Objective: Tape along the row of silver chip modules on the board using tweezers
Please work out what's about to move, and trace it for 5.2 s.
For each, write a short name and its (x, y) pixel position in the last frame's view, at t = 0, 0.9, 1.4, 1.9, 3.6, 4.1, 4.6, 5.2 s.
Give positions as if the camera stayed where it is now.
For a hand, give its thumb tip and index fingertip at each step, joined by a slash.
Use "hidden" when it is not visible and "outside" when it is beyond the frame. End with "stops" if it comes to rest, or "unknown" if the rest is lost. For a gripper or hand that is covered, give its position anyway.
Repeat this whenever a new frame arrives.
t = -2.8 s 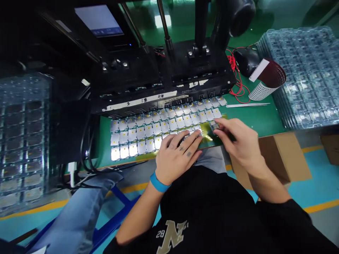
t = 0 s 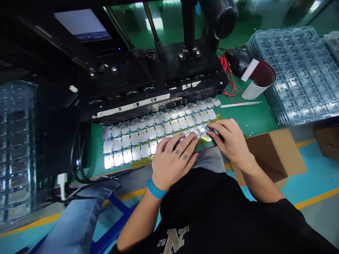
metal tweezers: (241, 104) (241, 104) (241, 104) (241, 104) hidden hidden (274, 90) (242, 128)
small silver chip module: hidden hidden hidden (229, 123) hidden hidden (215, 126) (215, 126)
left hand: (195, 151)/(199, 138) (191, 154)/(195, 139) (191, 154)/(196, 140) (196, 152)/(198, 139) (209, 144)/(212, 128) (202, 145)/(207, 127) (189, 158)/(195, 150) (198, 157)/(203, 147)
right hand: (210, 131)/(207, 126) (315, 35)/(307, 47) unknown

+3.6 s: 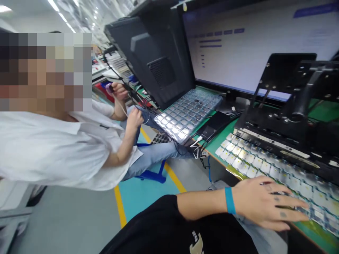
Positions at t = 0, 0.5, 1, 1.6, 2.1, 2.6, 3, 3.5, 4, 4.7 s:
left hand: (292, 234)/(312, 224) (277, 221)/(301, 214) (270, 217)/(283, 219) (272, 228)/(291, 228) (273, 228)/(291, 228) (272, 226)/(290, 228) (271, 226)/(290, 228) (272, 232)/(289, 227) (286, 247)/(304, 237) (288, 244)/(304, 235)

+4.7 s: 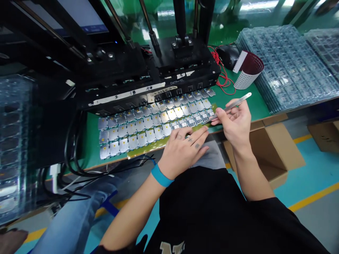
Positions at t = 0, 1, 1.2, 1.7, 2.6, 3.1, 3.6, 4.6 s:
metal tweezers: (231, 107) (229, 106) (241, 108) (243, 103) (245, 107) (245, 107) stops
left hand: (206, 145)/(207, 132) (206, 144)/(208, 131) (205, 144)/(207, 132) (205, 150)/(208, 136) (214, 148)/(213, 134) (213, 148)/(213, 134) (214, 146)/(213, 133) (178, 147)/(179, 138)
right hand: (215, 109)/(227, 107) (216, 107)/(228, 104) (233, 104)/(244, 102) (231, 106)/(243, 102) (229, 110)/(245, 106) (228, 109)/(244, 107) (231, 106)/(246, 104) (234, 102)/(252, 101)

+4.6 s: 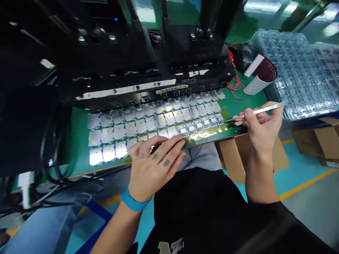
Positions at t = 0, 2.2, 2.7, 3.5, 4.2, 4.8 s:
metal tweezers: (254, 112) hidden (238, 153) (230, 157) (226, 153) (216, 94)
curled red and white sticker sheet: (261, 74) (219, 154) (196, 184) (199, 196) (198, 199) (185, 179)
left hand: (182, 151)/(185, 142) (206, 155)/(200, 125) (194, 164)/(193, 154) (193, 168)/(195, 159) (194, 168)/(195, 160) (191, 156)/(194, 153)

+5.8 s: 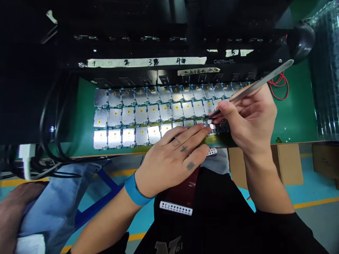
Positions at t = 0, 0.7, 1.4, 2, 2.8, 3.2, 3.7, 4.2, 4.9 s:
metal tweezers: (250, 90) (254, 97) (256, 97) hidden (289, 178) (275, 92) (260, 94) (260, 99) (278, 105)
curled red and white sticker sheet: (181, 190) (182, 191) (185, 187) (192, 200) (199, 209) (191, 183) (191, 186) (192, 183) (197, 179)
left hand: (203, 152)/(205, 149) (203, 151)/(204, 150) (204, 153)/(204, 151) (200, 154)/(203, 151) (204, 156)/(208, 156) (210, 151)/(211, 150) (210, 152)/(210, 150) (209, 151)/(210, 147) (216, 150)/(217, 145)
right hand: (214, 101)/(226, 99) (213, 111)/(229, 106) (217, 108)/(234, 104) unknown

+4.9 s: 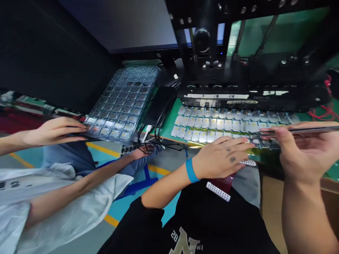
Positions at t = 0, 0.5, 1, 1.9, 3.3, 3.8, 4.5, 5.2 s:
metal tweezers: (305, 131) (336, 185) (329, 182) (306, 123) (310, 138) (338, 151) outside (321, 129)
curled red and white sticker sheet: (222, 183) (223, 184) (226, 192) (225, 189) (227, 193) (227, 188) (231, 193) (233, 189)
left hand: (244, 163)/(245, 160) (235, 160)/(240, 151) (240, 163)/(247, 157) (246, 167)/(246, 165) (247, 168)/(244, 164) (248, 170)/(252, 164) (246, 164)/(253, 159) (251, 167)/(251, 163)
right hand: (267, 128)/(290, 127) (270, 171)/(312, 175) (264, 168)/(303, 171) (273, 121)/(291, 124) (269, 134)/(287, 134) (297, 147)/(328, 148) (281, 166)/(329, 174) (286, 124)/(303, 127)

